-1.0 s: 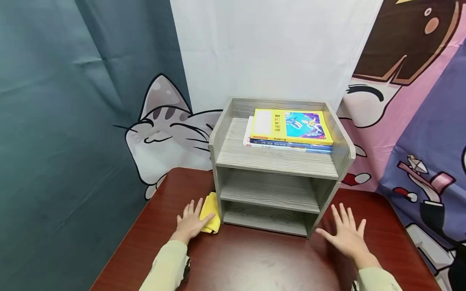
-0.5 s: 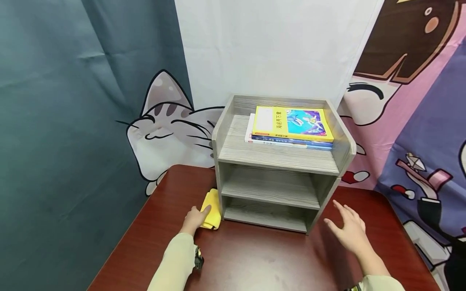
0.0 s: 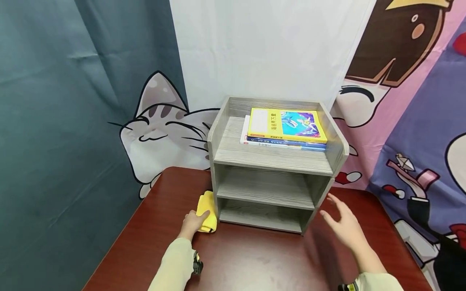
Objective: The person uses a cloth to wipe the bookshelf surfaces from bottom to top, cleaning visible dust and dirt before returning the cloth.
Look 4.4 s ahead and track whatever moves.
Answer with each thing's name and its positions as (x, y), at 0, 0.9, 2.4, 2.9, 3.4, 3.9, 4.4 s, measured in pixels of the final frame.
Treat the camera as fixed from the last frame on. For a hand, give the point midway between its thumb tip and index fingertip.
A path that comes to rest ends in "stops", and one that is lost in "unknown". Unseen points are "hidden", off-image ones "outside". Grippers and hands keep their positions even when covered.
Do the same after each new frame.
yellow cloth: (208, 212) (207, 219) (234, 228) (230, 213) (235, 211) stops
left hand: (200, 215) (202, 211) (236, 223) (236, 218) (237, 217) (239, 223) (241, 221)
right hand: (326, 203) (341, 141) stops

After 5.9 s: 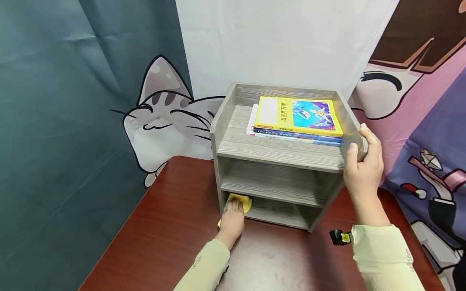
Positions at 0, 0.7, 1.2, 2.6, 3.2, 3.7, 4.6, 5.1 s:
yellow cloth: (237, 205) (239, 205) (247, 206) (263, 209) (249, 207) (253, 206) (271, 209) (257, 207)
left hand: (240, 211) (244, 210) (251, 212) (268, 215) (253, 212) (259, 209) (274, 215) (262, 212)

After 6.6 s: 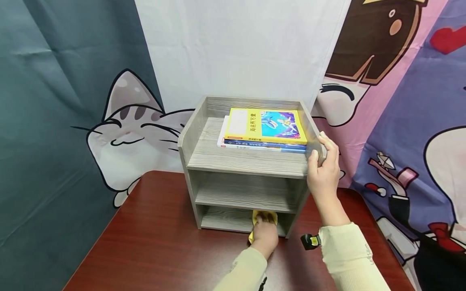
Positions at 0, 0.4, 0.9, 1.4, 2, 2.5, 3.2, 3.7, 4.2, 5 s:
yellow cloth: (263, 220) (268, 221) (275, 223) (276, 226) (275, 228) (272, 223) (252, 219) (233, 218) (212, 217) (245, 219)
left hand: (271, 227) (277, 230) (285, 236) (283, 236) (284, 236) (283, 230) (259, 226) (238, 224) (218, 221) (254, 228)

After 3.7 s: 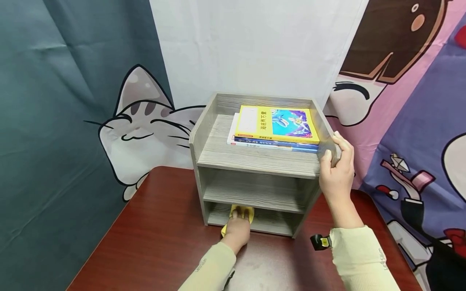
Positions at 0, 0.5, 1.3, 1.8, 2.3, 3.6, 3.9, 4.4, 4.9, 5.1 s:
yellow cloth: (240, 216) (220, 214) (253, 218) (276, 220) (289, 231) (296, 233) (298, 232) (289, 222) (280, 225) (280, 225)
left hand: (245, 222) (225, 219) (261, 226) (282, 230) (293, 228) (299, 228) (300, 228) (296, 230) (290, 231) (288, 231)

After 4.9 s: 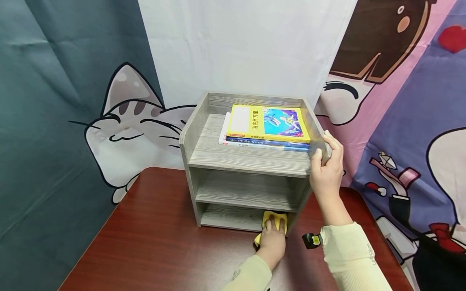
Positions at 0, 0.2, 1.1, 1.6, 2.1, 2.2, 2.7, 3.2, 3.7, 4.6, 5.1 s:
yellow cloth: (273, 224) (273, 224) (227, 215) (216, 214) (246, 217) (250, 217) (268, 219) (267, 220) (244, 217) (231, 229) (230, 228)
left hand: (283, 230) (281, 229) (231, 222) (223, 216) (254, 221) (258, 222) (277, 229) (274, 229) (249, 225) (224, 220) (185, 190)
right hand: (324, 144) (324, 144) (323, 143) (323, 143) (324, 144) (324, 144) (323, 144) (323, 144) (323, 144) (236, 218) (228, 213)

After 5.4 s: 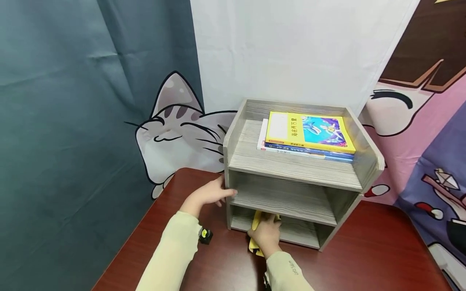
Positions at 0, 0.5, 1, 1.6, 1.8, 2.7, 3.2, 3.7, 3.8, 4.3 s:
yellow cloth: (258, 232) (237, 229) (240, 231) (235, 233) (233, 231) (228, 230) (229, 227) (232, 231) (233, 231) (235, 229)
right hand: (256, 224) (235, 222) (237, 226) (233, 223) (233, 216) (231, 217) (230, 215) (232, 218) (232, 218) (236, 222)

